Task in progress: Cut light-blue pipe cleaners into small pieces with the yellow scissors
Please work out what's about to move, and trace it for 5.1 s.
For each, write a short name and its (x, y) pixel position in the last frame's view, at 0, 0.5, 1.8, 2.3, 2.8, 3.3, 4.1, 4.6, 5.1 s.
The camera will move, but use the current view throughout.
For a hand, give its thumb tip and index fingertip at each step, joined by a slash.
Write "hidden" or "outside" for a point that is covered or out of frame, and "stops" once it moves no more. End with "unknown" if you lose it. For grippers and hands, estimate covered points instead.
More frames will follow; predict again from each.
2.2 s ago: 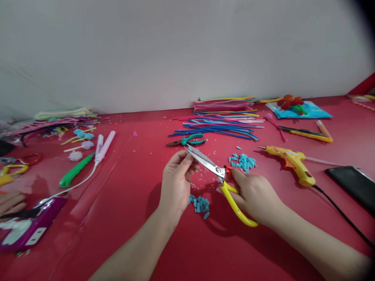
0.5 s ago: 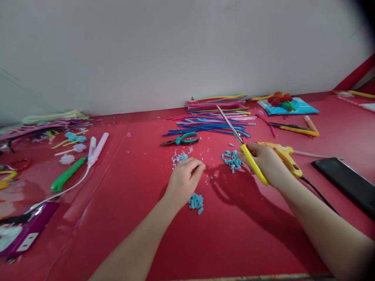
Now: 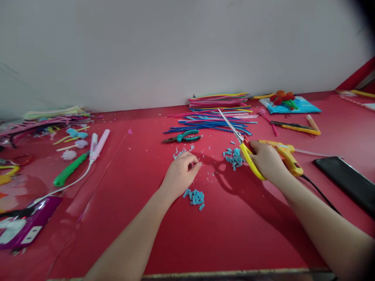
yellow-handled scissors: (241, 142) (231, 150) (219, 169) (220, 168) (229, 156) (223, 158) (221, 163) (221, 166) (219, 170)
short light-blue pipe cleaner piece: hidden hidden hidden hidden (214, 173) (214, 168) (216, 171) (193, 151) (188, 148)
left hand: (199, 166)/(201, 168) (199, 205)/(208, 198) (215, 180)/(215, 172) (217, 180)/(216, 172) (215, 174)/(213, 179) (215, 171)/(214, 172) (217, 175)/(216, 176) (194, 156)/(194, 156) (191, 154)/(191, 152)
right hand: (243, 153)/(250, 157) (237, 164)/(241, 164) (219, 181)/(224, 182) (220, 178)/(224, 180) (222, 171)/(227, 173) (219, 172)/(223, 174) (218, 174)/(228, 175) (222, 177)/(230, 173) (221, 181)/(230, 177)

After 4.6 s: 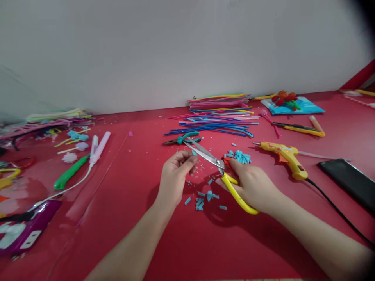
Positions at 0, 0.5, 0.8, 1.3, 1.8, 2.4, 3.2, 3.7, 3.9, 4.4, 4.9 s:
yellow-handled scissors: (222, 169) (220, 173) (221, 173) (222, 175) (222, 176) (221, 176) (220, 173) (221, 173) (226, 165) (232, 162) (226, 166)
short light-blue pipe cleaner piece: (194, 154) (189, 152) (189, 152) (189, 152) (190, 152) (189, 152) (188, 152) (188, 152) (200, 158) (219, 177) (213, 169)
left hand: (195, 159)/(195, 159) (191, 158)/(192, 156) (192, 159)/(191, 156) (191, 158)/(190, 156) (191, 159)/(190, 154) (191, 158)/(191, 155) (191, 159)/(190, 155) (191, 159)/(189, 155) (201, 164)/(201, 163) (220, 179)/(220, 180) (213, 173)/(212, 174)
right hand: (223, 181)/(232, 176) (223, 184)/(232, 180) (223, 185)/(232, 181) (224, 186)/(233, 182) (222, 188)/(233, 183) (222, 187)/(233, 184) (222, 186)/(233, 184) (223, 183)/(233, 182) (222, 175)/(230, 177) (222, 176)/(225, 177) (222, 178)/(229, 177)

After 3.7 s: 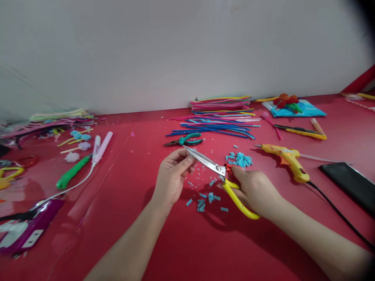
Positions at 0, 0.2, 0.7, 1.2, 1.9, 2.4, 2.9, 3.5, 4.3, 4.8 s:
yellow-handled scissors: (223, 174) (228, 167) (234, 163) (228, 167) (221, 173) (221, 174) (221, 173) (222, 171) (231, 165) (225, 170)
short light-blue pipe cleaner piece: (191, 153) (203, 159) (221, 179) (215, 171) (190, 153) (191, 152) (190, 153) (192, 154) (220, 178) (197, 157)
left hand: (193, 160)/(192, 156) (203, 165)/(204, 164) (222, 180)/(222, 181) (215, 175)/(214, 175) (192, 160)/(193, 158) (193, 160)/(194, 157) (193, 159)/(194, 156) (195, 159)/(195, 158) (222, 181)/(223, 183) (199, 162)/(197, 161)
right hand: (225, 185)/(235, 184) (224, 176)/(232, 179) (225, 177)/(228, 179) (224, 180)/(231, 179) (224, 184)/(234, 181) (224, 185)/(235, 182) (224, 184)/(236, 183) (224, 181)/(236, 182) (225, 178)/(229, 180) (224, 182)/(234, 179)

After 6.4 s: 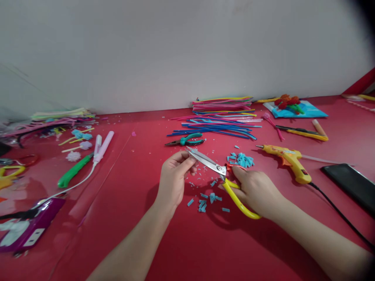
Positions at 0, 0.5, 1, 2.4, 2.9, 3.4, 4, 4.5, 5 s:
yellow-handled scissors: (223, 174) (225, 170) (234, 163) (224, 173) (224, 173) (225, 173) (237, 158) (240, 158) (234, 165)
short light-blue pipe cleaner piece: (192, 154) (200, 157) (225, 180) (195, 153) (195, 153) (194, 154) (219, 172) (222, 179) (220, 177)
left hand: (194, 160)/(196, 159) (202, 162)/(202, 162) (224, 184)/(225, 187) (197, 162)/(198, 161) (197, 161)/(198, 160) (197, 160)/(199, 160) (219, 176)/(219, 179) (220, 182)/(222, 187) (221, 180)/(221, 184)
right hand: (227, 185)/(237, 183) (225, 179)/(235, 181) (228, 180)/(231, 179) (228, 185)/(237, 181) (228, 185)/(238, 182) (229, 184)/(240, 182) (227, 174)/(228, 176) (229, 175)/(237, 178) (227, 175)/(233, 179)

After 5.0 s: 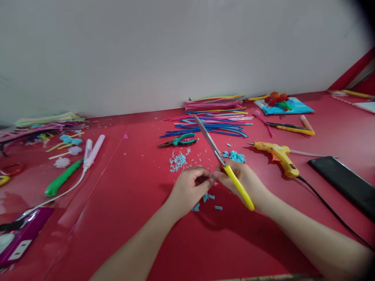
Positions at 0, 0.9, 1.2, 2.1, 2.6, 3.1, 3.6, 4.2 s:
yellow-handled scissors: (224, 164) (237, 147) (221, 162) (211, 159) (217, 157) (220, 153) (214, 159) (217, 173)
short light-blue pipe cleaner piece: hidden (208, 181) (207, 178) (205, 173) (208, 170) (205, 168) (208, 172) (187, 158)
left hand: (212, 179)/(213, 183) (207, 183)/(207, 182) (208, 179)/(207, 181) (205, 172)/(201, 170) (204, 171)/(205, 169) (205, 172)/(206, 175) (207, 174)/(208, 174) (190, 162)/(189, 160)
right hand: (218, 173)/(225, 177) (237, 159)/(241, 162) (224, 173)/(227, 175) (211, 173)/(212, 175) (214, 170)/(217, 172) (218, 169)/(218, 169) (211, 172)/(221, 173) (221, 183)/(228, 179)

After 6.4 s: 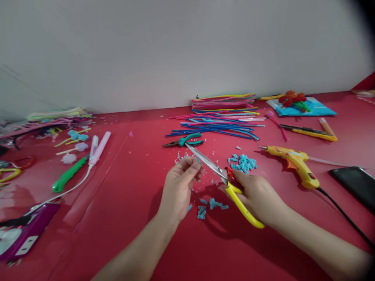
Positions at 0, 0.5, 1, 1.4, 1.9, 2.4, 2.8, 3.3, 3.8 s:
yellow-handled scissors: (226, 180) (239, 166) (228, 172) (224, 179) (224, 179) (224, 180) (224, 180) (225, 179) (238, 165)
short light-blue pipe cleaner piece: (197, 160) (226, 185) (211, 169) (192, 156) (191, 156) (190, 155) (190, 156) (190, 156) (224, 182)
left hand: (199, 167)/(200, 166) (224, 184)/(227, 188) (212, 176)/(211, 176) (193, 164)/(195, 164) (192, 164)/(194, 164) (192, 164)/(194, 163) (192, 163)/(194, 162) (192, 163)/(193, 159) (224, 186)/(227, 191)
right hand: (226, 189)/(236, 190) (229, 183)/(231, 184) (226, 187)/(237, 185) (226, 194)/(236, 188) (226, 193)/(236, 189) (225, 193)/(238, 191) (225, 193)/(239, 191) (228, 191)/(241, 190) (229, 182)/(229, 181)

